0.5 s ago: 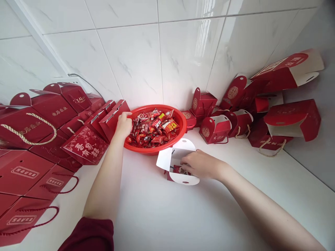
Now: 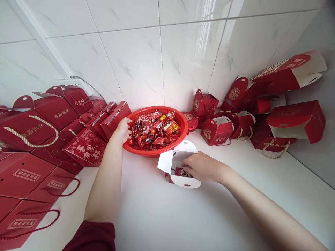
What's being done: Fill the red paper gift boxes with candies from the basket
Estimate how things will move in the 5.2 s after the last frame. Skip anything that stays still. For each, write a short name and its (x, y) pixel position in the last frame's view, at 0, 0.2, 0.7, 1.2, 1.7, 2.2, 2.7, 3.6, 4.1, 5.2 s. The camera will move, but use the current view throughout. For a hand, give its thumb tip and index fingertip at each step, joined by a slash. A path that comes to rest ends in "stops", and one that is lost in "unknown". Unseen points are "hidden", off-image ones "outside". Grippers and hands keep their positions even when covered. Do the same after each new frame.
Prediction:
red and white candy packet: hidden hidden hidden hidden hidden hidden hidden (171, 139) (174, 146) (178, 150)
left hand: (132, 120)/(135, 122) (142, 127)/(142, 126) (151, 147)/(154, 138) (156, 149)/(154, 146) (153, 118)/(146, 120) (158, 132)/(153, 128) (147, 117)/(146, 116) (174, 128)/(180, 134) (174, 135)/(182, 145) (177, 138)/(180, 144)
right hand: (187, 166)/(192, 175) (186, 166)/(192, 175) (186, 166)/(191, 175) (185, 166)/(191, 175) (186, 166)/(189, 172) (186, 166)/(191, 173) (186, 166)/(190, 171) (182, 152)/(180, 157) (179, 155)/(179, 160) (185, 158)/(189, 163)

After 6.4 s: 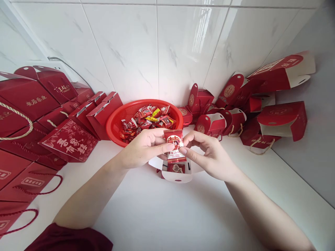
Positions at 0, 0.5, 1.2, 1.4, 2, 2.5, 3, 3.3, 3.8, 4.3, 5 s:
red and white candy packet: (175, 146) (172, 152) (172, 160) (168, 160) (171, 160) stops
small red wrapped candy: hidden hidden hidden hidden hidden hidden hidden hidden hidden (144, 118) (177, 136)
left hand: (177, 146)/(183, 137) (163, 142)/(170, 135) (164, 171)/(174, 147) (165, 172)/(174, 147) (124, 121)/(125, 112) (117, 120)/(126, 113) (122, 125)/(128, 123) (127, 130)/(131, 129) (132, 135)/(133, 133) (145, 112)/(147, 110) (172, 137)/(172, 138)
right hand: (181, 149)/(183, 150) (182, 151)/(177, 152) (180, 154)/(182, 160) (176, 161)/(183, 169) (172, 161)/(176, 168) (178, 149)/(176, 155) (177, 149)/(174, 154) (177, 149)/(173, 153) (176, 149)/(172, 152) (182, 142)/(178, 140) (181, 138)/(178, 146)

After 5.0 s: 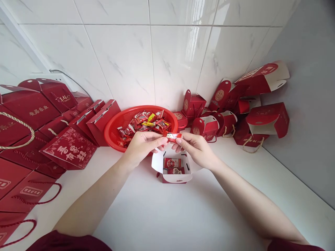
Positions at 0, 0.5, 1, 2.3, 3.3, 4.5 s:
small red gift box with red cord: (175, 168) (175, 168) (175, 168) (175, 168) (179, 171) (182, 171)
small red wrapped candy: (173, 137) (172, 140) (174, 142) (173, 145) (184, 159) hidden
left hand: (168, 139)/(168, 140) (172, 143)/(170, 146) (172, 146)/(169, 147) (173, 148)/(173, 148) (168, 173)/(168, 185) (169, 167)/(164, 171)
right hand: (177, 139)/(175, 147) (173, 142)/(171, 148) (173, 146)/(174, 151) (177, 141)/(180, 147) (188, 150)/(181, 156) unknown

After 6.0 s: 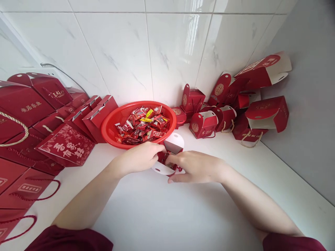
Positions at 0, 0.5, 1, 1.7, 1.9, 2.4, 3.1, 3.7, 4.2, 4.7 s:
small red gift box with red cord: (171, 159) (173, 161) (175, 155) (176, 160) (176, 162) (176, 162) (179, 164) (177, 165) (171, 160) (170, 161)
left hand: (159, 154)/(163, 160) (159, 160)/(160, 165) (170, 153)/(175, 147) (173, 158)/(175, 154) (171, 160)/(174, 152) (171, 159)/(174, 149) (185, 174)/(176, 141) (179, 174)/(183, 145) (163, 157)/(173, 141) (167, 169)/(168, 155)
right hand: (172, 182)/(174, 172) (175, 159)/(180, 162) (176, 152)/(176, 151) (181, 134)/(181, 142) (181, 146)/(184, 151) (181, 154)/(190, 150) (179, 154)/(190, 155) (178, 158)/(191, 164) (182, 146)/(182, 144) (177, 156)/(171, 147)

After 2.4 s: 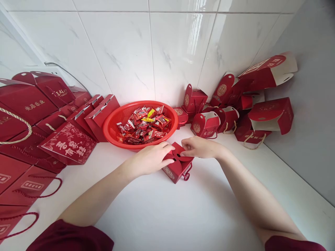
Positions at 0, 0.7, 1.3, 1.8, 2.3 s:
left hand: (173, 159)/(176, 150) (186, 174)/(178, 141) (181, 175)/(185, 145) (165, 157)/(175, 141) (169, 170)/(170, 155)
right hand: (182, 154)/(191, 151) (180, 154)/(192, 156) (180, 159)/(193, 165) (184, 147)/(184, 144) (178, 156)/(173, 147)

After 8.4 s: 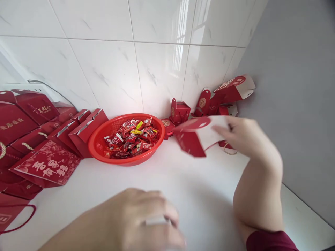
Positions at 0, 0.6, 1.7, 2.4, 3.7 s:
red gift box with open flaps: (199, 135) (155, 189) (160, 181) (160, 177) (168, 184)
left hand: outside (149, 169)/(147, 173) (151, 179)/(139, 180) (147, 166)/(146, 169) unknown
right hand: (215, 127)/(215, 128) (166, 158)/(158, 157) (169, 169)/(176, 174) (160, 194)/(162, 193) (162, 166)/(168, 170)

